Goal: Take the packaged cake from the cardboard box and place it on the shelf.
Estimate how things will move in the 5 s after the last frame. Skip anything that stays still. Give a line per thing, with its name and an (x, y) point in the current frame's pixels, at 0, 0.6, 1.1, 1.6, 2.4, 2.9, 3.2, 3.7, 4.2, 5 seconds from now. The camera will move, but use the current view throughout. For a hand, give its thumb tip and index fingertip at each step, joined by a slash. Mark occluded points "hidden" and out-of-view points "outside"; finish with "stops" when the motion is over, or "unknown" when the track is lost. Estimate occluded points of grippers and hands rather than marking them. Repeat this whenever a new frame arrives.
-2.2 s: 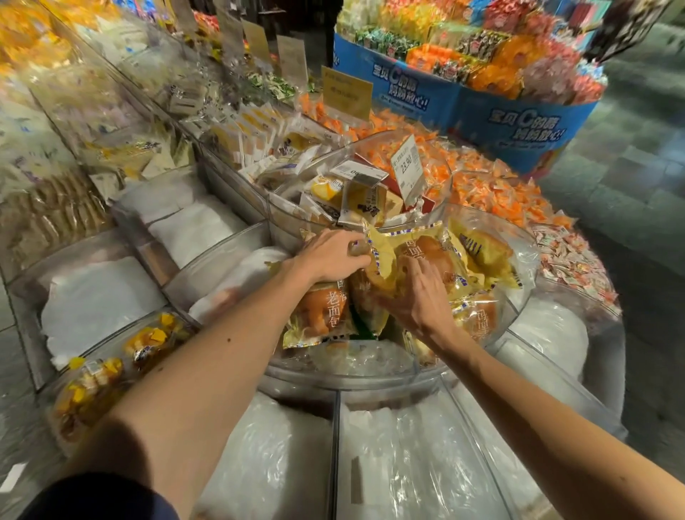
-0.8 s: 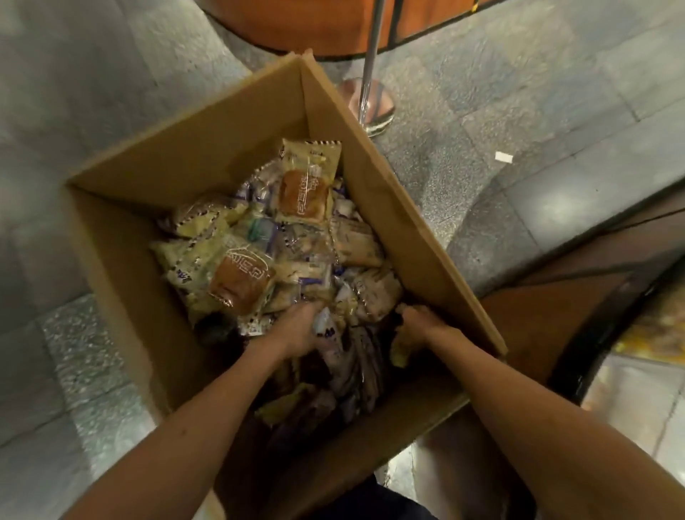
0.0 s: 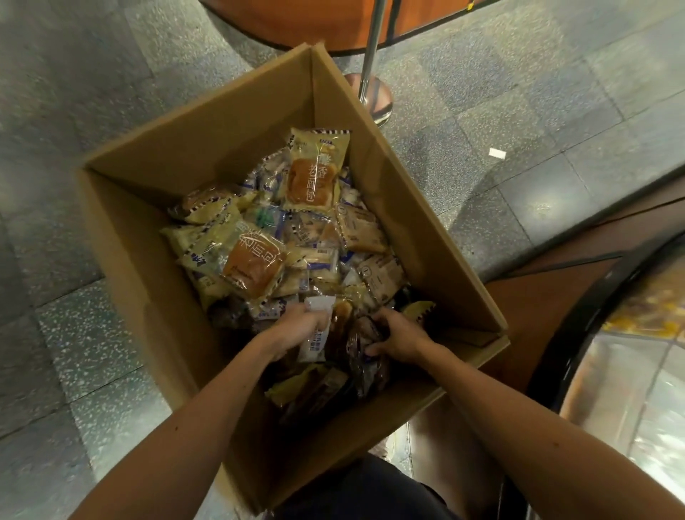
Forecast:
small white and blue cake packet: (316, 327) (423, 266) outside outside outside outside outside outside outside hidden
orange cake in clear blue-edged wrapper: (369, 354) (477, 290) outside outside outside outside outside outside outside outside
orange cake in clear blue-edged wrapper: (340, 327) (467, 283) outside outside outside outside outside outside outside outside
left hand: (326, 327)/(327, 325) (489, 285)/(432, 252) outside outside unknown
right hand: (366, 351)/(370, 319) (503, 309)/(495, 275) outside outside outside outside outside outside outside outside

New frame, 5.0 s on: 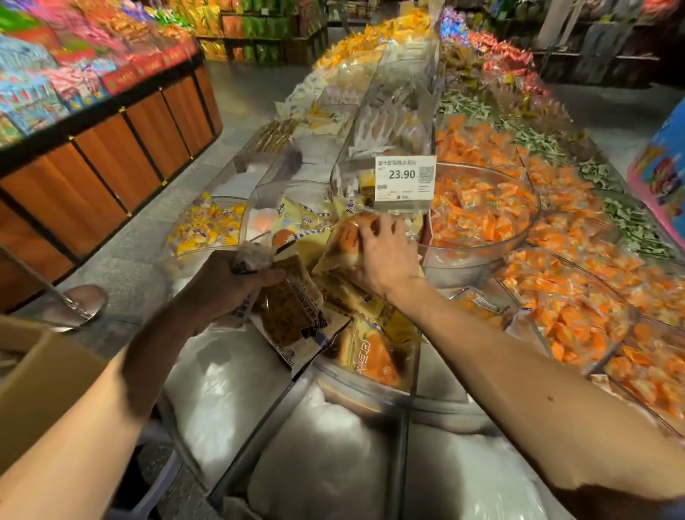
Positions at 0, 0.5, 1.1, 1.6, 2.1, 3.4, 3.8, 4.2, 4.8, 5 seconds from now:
small white and blue cake packet: (250, 268) (291, 262) (386, 272) (390, 274) (430, 293) (433, 300) (341, 360) (291, 361) (249, 337) (261, 336)
orange cake in clear blue-edged wrapper: (479, 308) (479, 308) (456, 304) (435, 311) (461, 310) hidden hidden hidden hidden hidden
orange cake in clear blue-edged wrapper: (289, 313) (334, 305) (411, 321) (419, 318) (455, 290) (462, 297) stops
left hand: (285, 276)/(278, 271) (330, 262)/(321, 253) (422, 289)/(399, 277) (422, 286)/(411, 277) (453, 280)/(444, 282) (436, 243)/(445, 267) (320, 350)/(321, 336) (274, 350)/(269, 347) (236, 330)/(239, 330) (246, 333)/(260, 325)
right hand: (353, 272)/(366, 223) (389, 270)/(397, 249) (497, 319)/(469, 305) (480, 320)/(460, 303) (486, 317)/(498, 304) (429, 329)/(425, 328) (359, 381)/(368, 383) (301, 365)/(307, 388) (257, 355)/(265, 354) (268, 350)/(265, 356)

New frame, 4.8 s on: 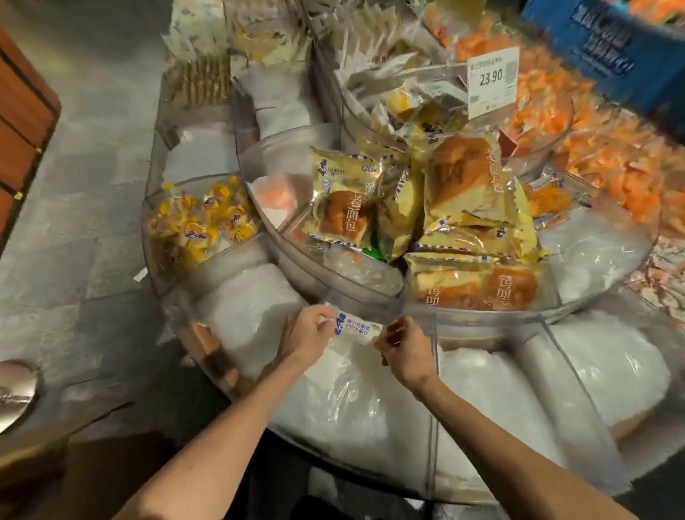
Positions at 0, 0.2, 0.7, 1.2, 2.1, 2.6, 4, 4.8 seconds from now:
small white and blue cake packet: (354, 327) (360, 320) (370, 326) stops
bread bun in yellow wrapper: hidden hidden hidden hidden outside outside (272, 232) (320, 221)
bread bun in yellow wrapper: hidden hidden hidden outside outside outside (366, 262) (399, 245)
left hand: (332, 326)/(335, 325) (340, 324)/(346, 309) (337, 319)/(345, 316) (9, 479)/(12, 485) outside outside (278, 231)/(244, 171) (312, 230)/(299, 217)
right hand: (374, 340)/(388, 335) (379, 330)/(381, 338) (385, 332)/(387, 331) (112, 489)/(109, 489) outside outside (371, 261)/(405, 244) (395, 244)/(436, 244)

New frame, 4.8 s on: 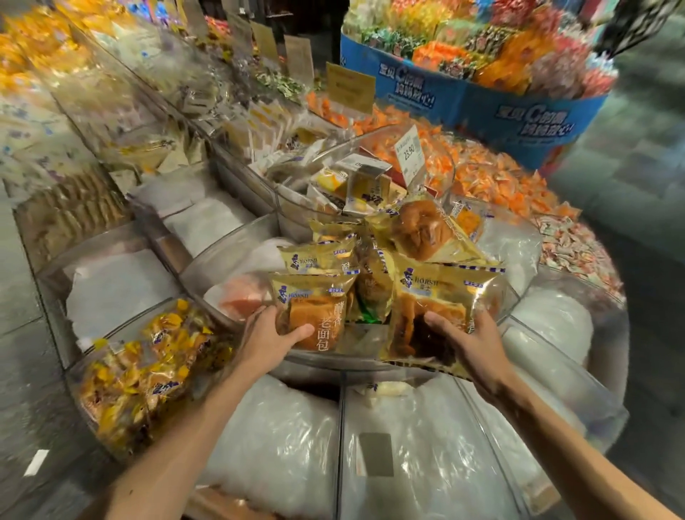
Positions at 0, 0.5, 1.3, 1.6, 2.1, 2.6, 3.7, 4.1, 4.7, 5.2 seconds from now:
bread bun in yellow wrapper: (437, 318) (390, 313) (379, 323) stops
bread bun in yellow wrapper: outside outside outside outside outside outside outside (277, 500) (481, 308) (494, 270)
flat tan cake packet: hidden hidden hidden hidden outside outside outside (411, 479) (571, 314) (519, 239)
left hand: (312, 326)/(290, 318) (373, 308)/(372, 264) (365, 328)/(355, 283) (192, 487)/(186, 505) outside outside unknown
right hand: (422, 316)/(438, 298) (378, 325)/(404, 284) (396, 349)/(408, 322) (264, 494)/(270, 482) outside outside outside (447, 473)/(405, 450) (581, 314)/(564, 307) (535, 231)/(530, 230)

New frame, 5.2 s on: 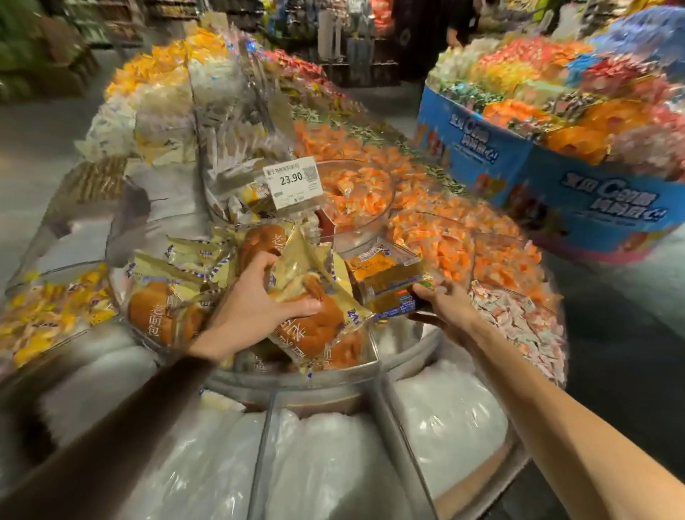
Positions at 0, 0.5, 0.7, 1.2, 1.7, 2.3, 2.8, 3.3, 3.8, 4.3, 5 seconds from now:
bread bun in yellow wrapper: (312, 308) (338, 303) (338, 302) (328, 303) (340, 301) (333, 296) (328, 310) (229, 319) (167, 225) (188, 243) hidden
flat tan cake packet: (394, 293) (389, 301) (388, 288) (394, 285) (411, 280) (369, 268) stops
left hand: (323, 305)/(290, 267) (347, 305)/(300, 269) (347, 303)/(296, 268) (334, 300)/(288, 277) (344, 296)/(300, 274) (339, 293)/(290, 256) (325, 304)/(297, 274) (223, 364)/(182, 296) (150, 230)/(152, 202) (174, 248)/(180, 223) outside
right hand: (412, 288)/(419, 288) (404, 291)/(407, 295) (403, 280)/(408, 272) (418, 277)/(412, 269) (432, 274)/(431, 263) (392, 258)/(390, 255) (330, 309)/(323, 276) (219, 311)/(263, 282) (156, 252)/(192, 214) (185, 262)/(219, 225) outside

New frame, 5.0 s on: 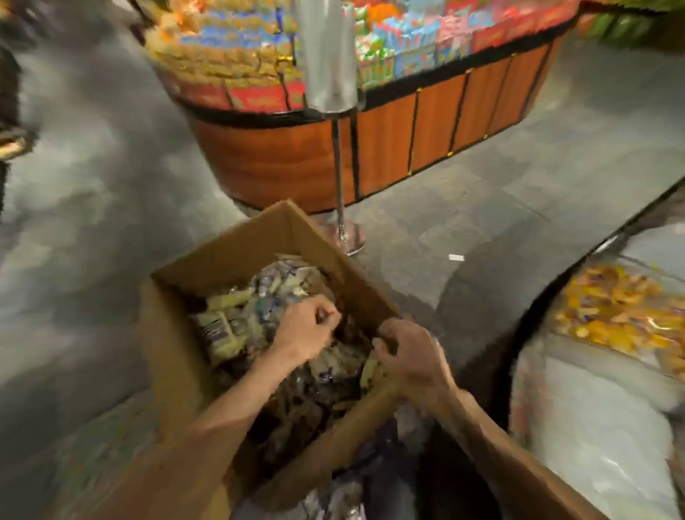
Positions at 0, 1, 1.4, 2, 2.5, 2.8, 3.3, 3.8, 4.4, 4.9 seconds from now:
bread bun in yellow wrapper: (222, 332) (231, 309) (207, 296) (210, 296) (330, 247) outside hidden outside outside outside
bunch of small white cake packets: hidden (264, 317) (258, 345) (289, 318) (426, 291) outside outside outside outside outside
left hand: (341, 312)/(339, 317) (248, 320)/(222, 321) (225, 304)/(197, 301) (231, 299)/(212, 295) (352, 259)/(350, 250) (654, 433)/(623, 390) outside outside outside outside
right hand: (376, 338)/(379, 335) (259, 332)/(265, 317) (262, 363)/(255, 334) (282, 326)/(305, 322) (415, 294)/(411, 290) outside outside outside outside outside

